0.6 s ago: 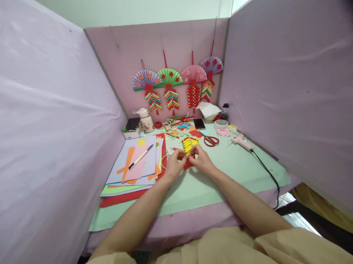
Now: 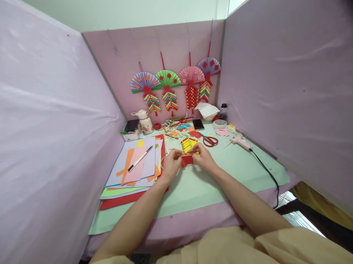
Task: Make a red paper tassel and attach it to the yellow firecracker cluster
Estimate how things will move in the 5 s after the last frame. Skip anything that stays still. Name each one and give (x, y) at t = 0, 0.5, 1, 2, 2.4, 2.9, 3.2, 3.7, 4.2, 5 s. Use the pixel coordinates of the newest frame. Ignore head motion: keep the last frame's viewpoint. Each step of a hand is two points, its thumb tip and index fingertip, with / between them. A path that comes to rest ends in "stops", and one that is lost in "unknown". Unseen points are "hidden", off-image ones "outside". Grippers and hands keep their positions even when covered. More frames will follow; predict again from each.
red fringed paper: (187, 161) (186, 163) (187, 161) (185, 160) (186, 164) (185, 168) (185, 170) stops
left hand: (181, 158)/(183, 154) (184, 158)/(184, 152) (181, 158)/(182, 153) (182, 154)/(183, 157) (183, 157)/(186, 160) (185, 159)/(187, 160) (185, 160)/(188, 163) stops
right hand: (194, 155)/(194, 151) (189, 157)/(191, 153) (191, 155)/(193, 152) (192, 154)/(193, 150) (191, 154)/(190, 153) (187, 159)/(186, 159) (188, 161)/(185, 161) (188, 162)/(187, 163) (186, 161)/(190, 160) (187, 163)/(190, 160)

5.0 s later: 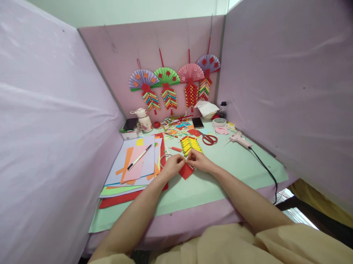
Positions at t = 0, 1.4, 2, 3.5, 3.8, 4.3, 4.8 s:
red fringed paper: (186, 170) (184, 168) (184, 169) (186, 169) (185, 168) (184, 161) (189, 175)
left hand: (183, 162)/(185, 163) (183, 159)/(185, 163) (184, 159)/(185, 163) (185, 160)/(187, 164) (185, 159)/(187, 162) (180, 153)/(181, 155) (191, 166)/(191, 169)
right hand: (186, 162)/(190, 159) (187, 159)/(186, 160) (187, 158)/(187, 160) (205, 137)/(204, 136) (188, 157)/(189, 158) (187, 163)/(190, 158) (207, 145)/(209, 146)

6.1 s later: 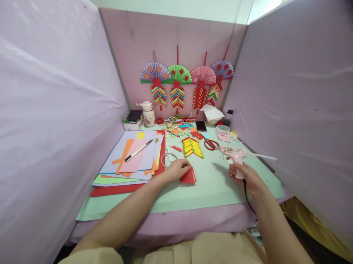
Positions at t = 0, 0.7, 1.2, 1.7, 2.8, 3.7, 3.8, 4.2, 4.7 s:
pink hot glue gun: (235, 155) (219, 172) (217, 177) (214, 177) (211, 175) (243, 157) (243, 157) (236, 158) hidden
right hand: (232, 162)/(232, 164) (218, 175)/(220, 184) (216, 182)/(227, 193) (214, 182)/(225, 192) (212, 182)/(224, 189) (243, 161)/(248, 160) (243, 161)/(249, 156) (207, 137)/(206, 134) (173, 134)/(170, 134)

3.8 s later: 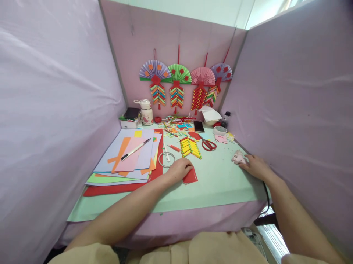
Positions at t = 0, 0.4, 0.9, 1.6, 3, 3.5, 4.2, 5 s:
red and black pen: hidden hidden (166, 129) (173, 130) (166, 137) stops
left hand: (191, 166)/(192, 168) (191, 165)/(193, 167) (187, 166)/(190, 166) (188, 167)/(190, 167) (190, 174)/(190, 169) (189, 170)/(190, 167) (189, 170)/(189, 168) (193, 181)/(191, 164)
right hand: (239, 162)/(245, 158) (205, 137)/(204, 134) (172, 133)/(168, 133) (178, 129)/(175, 131) (173, 127)/(173, 129) (180, 128)/(180, 130) (181, 128)/(182, 129) (204, 159)/(205, 162)

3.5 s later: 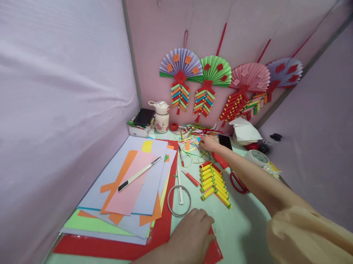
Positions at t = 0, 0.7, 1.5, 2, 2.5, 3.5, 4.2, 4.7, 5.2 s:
red fringed paper: (213, 250) (212, 252) (215, 250) (217, 254) (217, 254) (216, 253) (220, 251) stops
thin red paper strip: hidden hidden (237, 225) (232, 255) (229, 256) outside outside outside outside
left hand: (215, 238)/(214, 227) (214, 236)/(214, 228) outside/(219, 227) outside/(225, 237) outside/(225, 239) outside/(224, 242) outside outside outside/(217, 263)
right hand: (202, 143)/(201, 146) (203, 145)/(203, 145) (246, 231)/(244, 231) (244, 259)/(239, 257) (239, 256)/(239, 261) outside outside outside outside

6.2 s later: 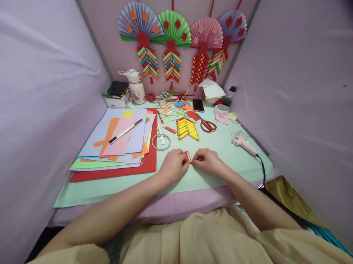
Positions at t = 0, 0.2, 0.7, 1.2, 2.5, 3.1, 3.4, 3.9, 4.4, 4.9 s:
right hand: (194, 161)/(195, 164) (194, 161)/(195, 164) (194, 161)/(195, 161) (194, 162)/(194, 164) (192, 159)/(193, 161) (193, 160)/(193, 161) (192, 159)/(192, 161) (191, 156)/(192, 159) stops

